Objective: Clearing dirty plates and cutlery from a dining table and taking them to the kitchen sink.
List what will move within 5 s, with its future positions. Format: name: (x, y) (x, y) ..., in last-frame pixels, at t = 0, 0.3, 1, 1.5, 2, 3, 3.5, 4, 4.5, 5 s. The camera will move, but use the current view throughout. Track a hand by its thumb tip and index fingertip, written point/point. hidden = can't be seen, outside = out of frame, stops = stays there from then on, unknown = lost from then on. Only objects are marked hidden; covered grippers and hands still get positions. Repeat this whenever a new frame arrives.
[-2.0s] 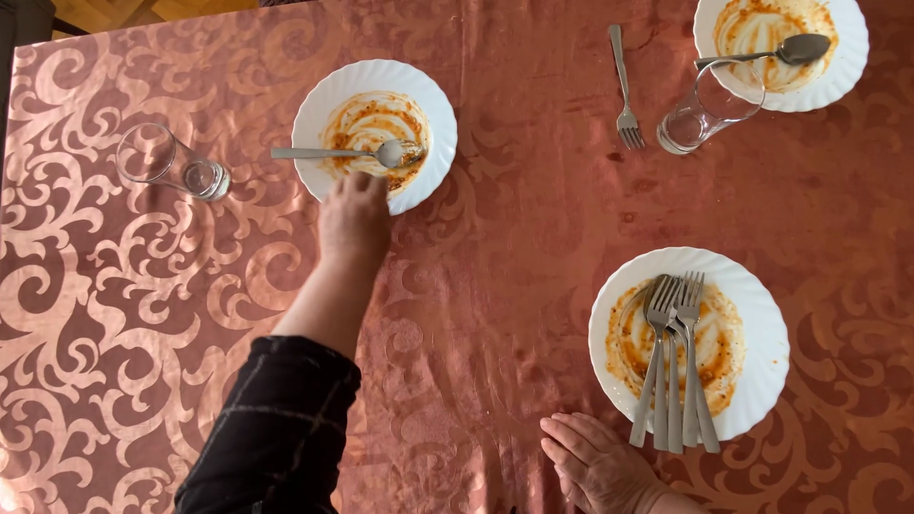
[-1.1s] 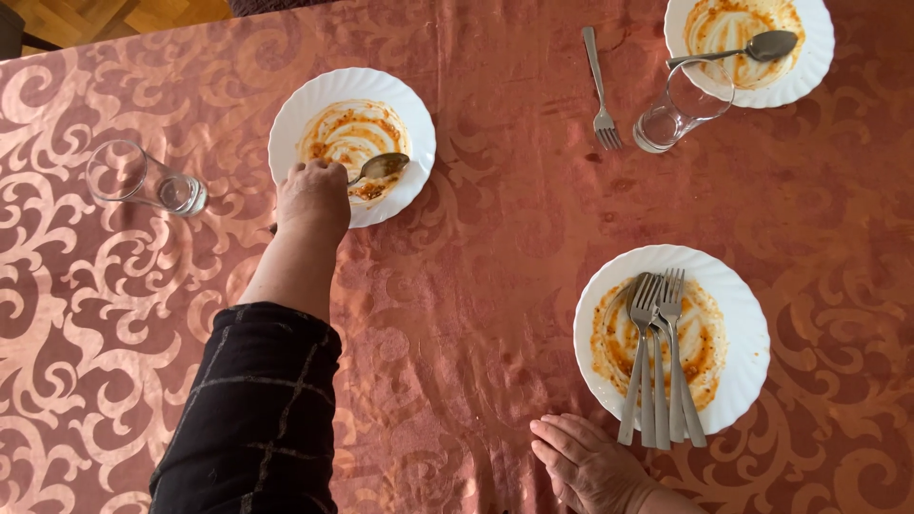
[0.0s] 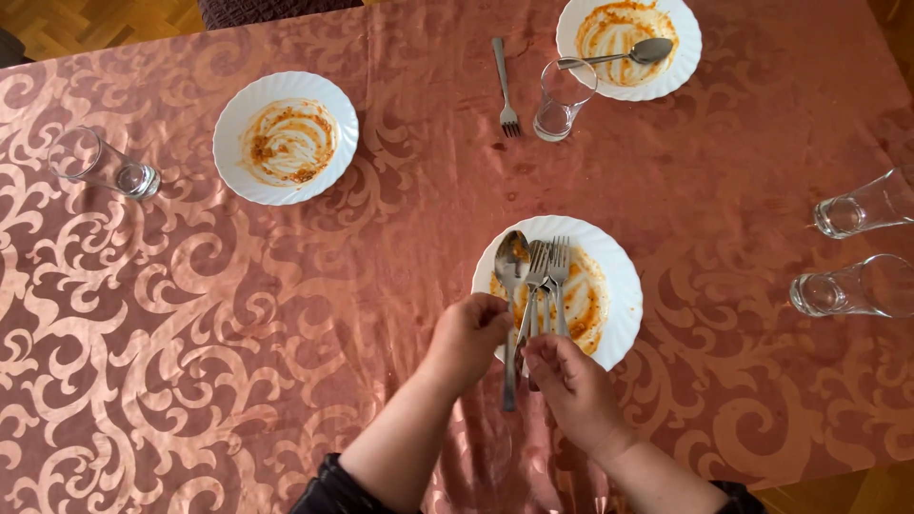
white dirty plate: (286, 138) (286, 138) (286, 138) (286, 138) (289, 138) (491, 226) (685, 258) (715, 239) (721, 227) (723, 228)
metal spoon: (510, 314) (557, 331) (587, 322) stops
left hand: (509, 320)/(508, 320) (552, 328)/(549, 325) (487, 329)/(491, 324) (332, 221)/(331, 229) (305, 199)/(295, 196) (431, 290)/(433, 269) (610, 306)/(607, 282) (659, 293)/(647, 277) (673, 289)/(660, 281) (682, 311)/(679, 306)
right hand: (530, 364)/(525, 352) (561, 362)/(555, 364) (587, 348)/(589, 348) (628, 343)/(649, 322) (621, 353)/(632, 326) (660, 415)/(661, 389) (757, 339)/(747, 304) (756, 306)/(762, 273) (761, 294)/(767, 257) (753, 306)/(744, 285)

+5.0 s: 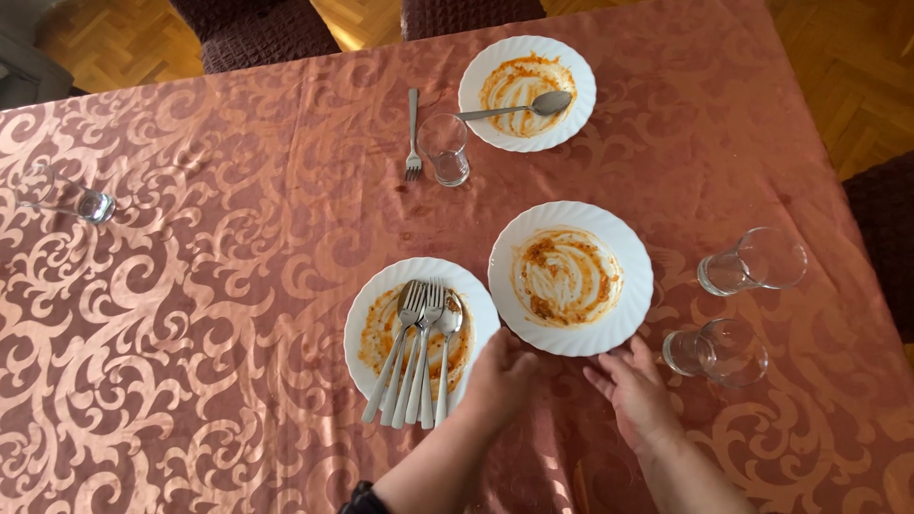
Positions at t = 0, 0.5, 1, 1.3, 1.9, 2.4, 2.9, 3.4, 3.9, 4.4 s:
white dirty plate with cutlery: (423, 336) (423, 340) (410, 341) (469, 306) (568, 279) stops
metal spoon: (446, 358) (444, 368) (432, 371) (492, 339) (591, 309) stops
bunch of metal forks and spoons: (413, 353) (409, 355) (395, 357) (453, 324) (555, 291) stops
left hand: (524, 357)/(524, 352) (355, 323)/(352, 307) (337, 325)/(346, 308) (394, 290)/(399, 271) (501, 264)/(485, 246) (499, 264)/(491, 248) (498, 270)/(484, 249) (460, 282)/(457, 263) (461, 244)/(456, 228) (413, 188)/(421, 181)
right hand: (604, 358)/(607, 335) (494, 388)/(503, 352) (484, 389)/(494, 351) (549, 362)/(554, 319) (621, 311)/(652, 291) (624, 311)/(626, 298) (621, 333)/(656, 304) (592, 406)/(597, 384) (576, 408)/(584, 386) (577, 410)/(585, 389)

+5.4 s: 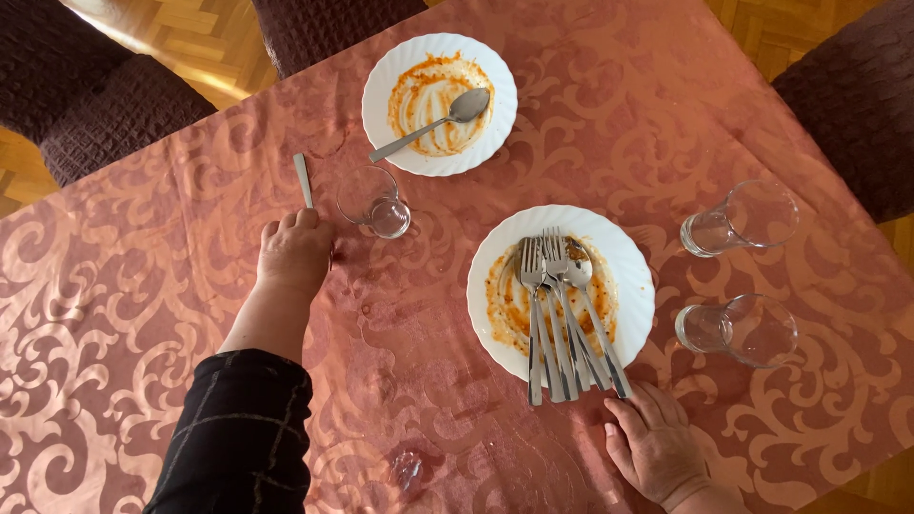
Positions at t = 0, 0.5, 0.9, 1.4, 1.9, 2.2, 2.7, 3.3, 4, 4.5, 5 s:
white dirty plate: (440, 104) (440, 104) (440, 104) (440, 104) (440, 104) (440, 104) (440, 104) (440, 104) (440, 104) (525, 83) (444, 337)
metal spoon: (433, 126) (433, 126) (433, 126) (433, 126) (433, 126) (433, 126) (433, 126) (433, 126) (434, 125) (507, 109) (428, 352)
metal fork: (310, 204) (310, 244) (306, 249) (355, 320) (362, 355) (444, 329) (528, 317) (529, 322) (529, 322) (529, 322) hidden
left hand: (310, 249)/(317, 236) (313, 283)/(321, 280) (318, 281)/(317, 275) (348, 353)/(369, 331) (353, 369)/(360, 357) (448, 334)/(446, 328) (536, 308)/(524, 304) (459, 243)/(453, 227) (444, 172)/(425, 159) (492, 180)/(478, 166) (414, 428)/(405, 398)

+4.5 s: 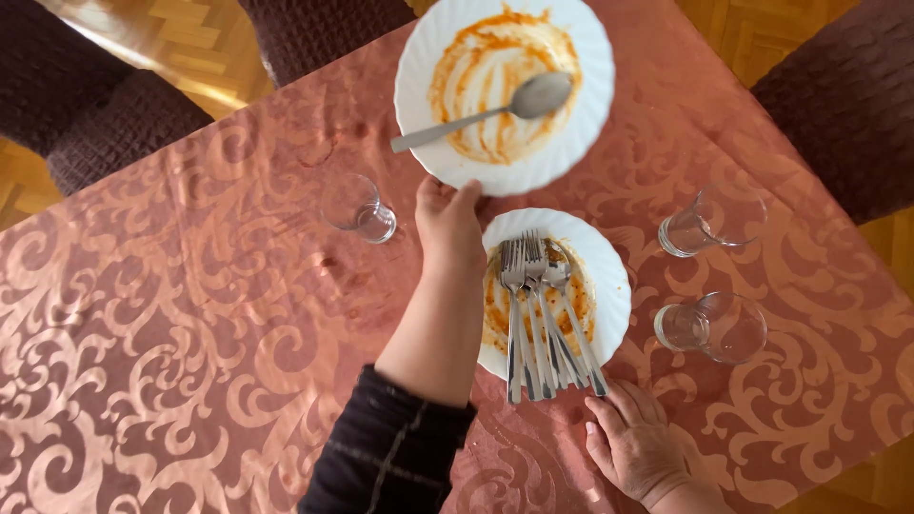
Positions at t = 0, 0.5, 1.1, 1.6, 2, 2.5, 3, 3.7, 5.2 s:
white dirty plate with cutlery: (546, 296) (546, 296) (546, 296) (546, 296) (546, 296) (546, 296) (546, 296) (546, 296) (412, 424)
white dirty plate: (504, 89) (426, 337) (391, 430) stops
metal spoon: (488, 114) (411, 353) (390, 441) (401, 443) (421, 449) (463, 428) (578, 302) (570, 313) (449, 446)
bunch of metal forks and spoons: (540, 317) (540, 317) (540, 317) (540, 317) (540, 317) (540, 317) (540, 317) (540, 317) (411, 447)
left hand: (474, 183)/(461, 170) (398, 425)/(391, 396) (402, 505)/(383, 492) outside/(341, 502) outside outside outside/(497, 510) (459, 378)/(453, 358) (272, 443)/(300, 418)
right hand: (592, 424)/(590, 399) (594, 421)/(591, 396) (593, 413)/(592, 389) (537, 476)/(531, 455) (450, 503)/(437, 487) (478, 490)/(469, 488) (593, 339)/(590, 324) (607, 345)/(620, 316) (489, 405)/(516, 381)

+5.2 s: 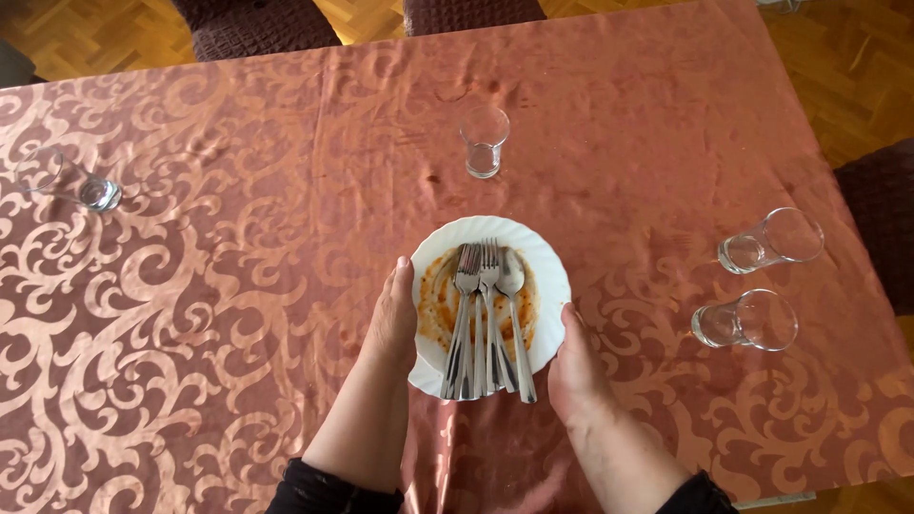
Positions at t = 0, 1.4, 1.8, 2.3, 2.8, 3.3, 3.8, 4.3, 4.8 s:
white dirty plate with cutlery: (488, 300) (459, 321) (460, 324) (525, 388) (842, 479) outside outside outside outside
metal spoon: (516, 323) (489, 338) (493, 342) (560, 418) outside outside outside outside outside
bunch of metal forks and spoons: (478, 320) (456, 336) (459, 341) (521, 409) (807, 494) outside outside outside outside
left hand: (411, 248)/(406, 262) (355, 298)/(374, 290) (357, 298)/(392, 288) (427, 338)/(467, 331) (754, 404)/(793, 399) outside outside outside outside
right hand: (565, 295)/(574, 305) (554, 300)/(534, 289) (562, 305)/(546, 306) (649, 391)/(605, 374) outside outside outside outside outside

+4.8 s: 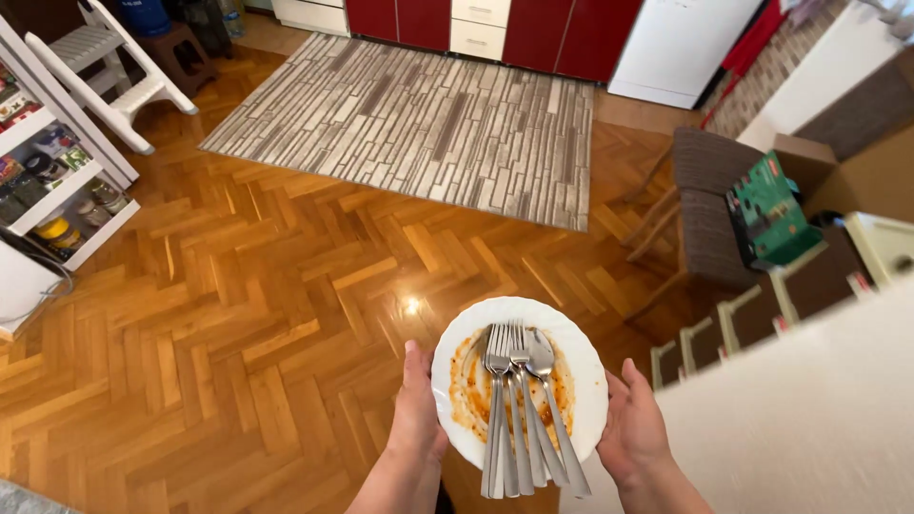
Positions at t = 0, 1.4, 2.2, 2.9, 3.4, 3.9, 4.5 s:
white dirty plate with cutlery: (520, 387) (589, 49) outside outside outside outside outside
metal spoon: (556, 410) (605, 55) outside outside outside outside outside
bunch of metal forks and spoons: (514, 410) (588, 56) outside outside outside outside outside
left hand: (412, 346)/(457, 351) (541, 32)/(560, 43) outside outside outside outside outside
right hand: (625, 363)/(576, 360) (639, 32)/(613, 43) outside outside outside outside outside

